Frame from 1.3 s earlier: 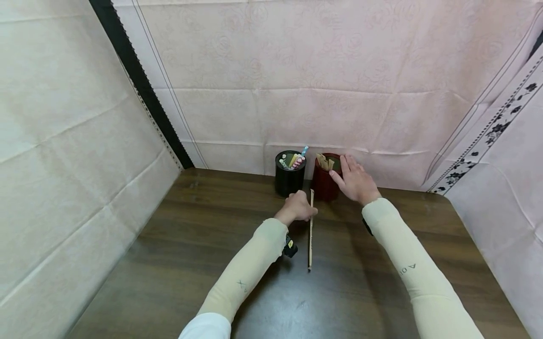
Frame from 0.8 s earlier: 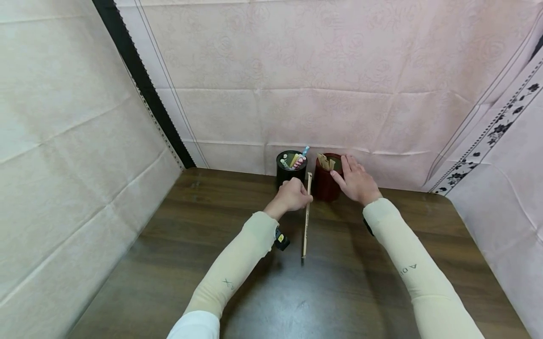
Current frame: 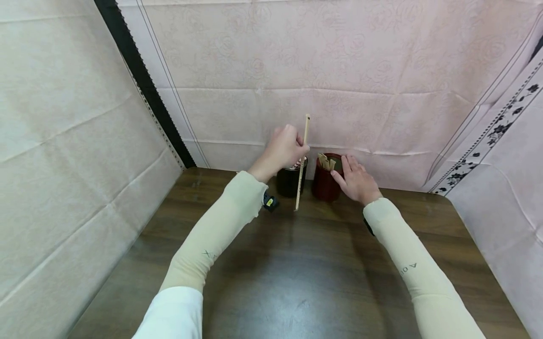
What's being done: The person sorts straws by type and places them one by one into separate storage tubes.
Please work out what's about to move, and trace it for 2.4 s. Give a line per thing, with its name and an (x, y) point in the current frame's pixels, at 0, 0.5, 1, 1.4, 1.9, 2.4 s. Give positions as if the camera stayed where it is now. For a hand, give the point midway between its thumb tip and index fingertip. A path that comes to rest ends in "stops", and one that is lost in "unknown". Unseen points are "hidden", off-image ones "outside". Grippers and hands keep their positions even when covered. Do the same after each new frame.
tan paper-wrapped straw: (302, 163) (314, 120) (323, 98) (327, 111) (331, 137) hidden
left hand: (304, 151) (313, 107) (320, 91) (324, 105) (329, 127) (319, 131)

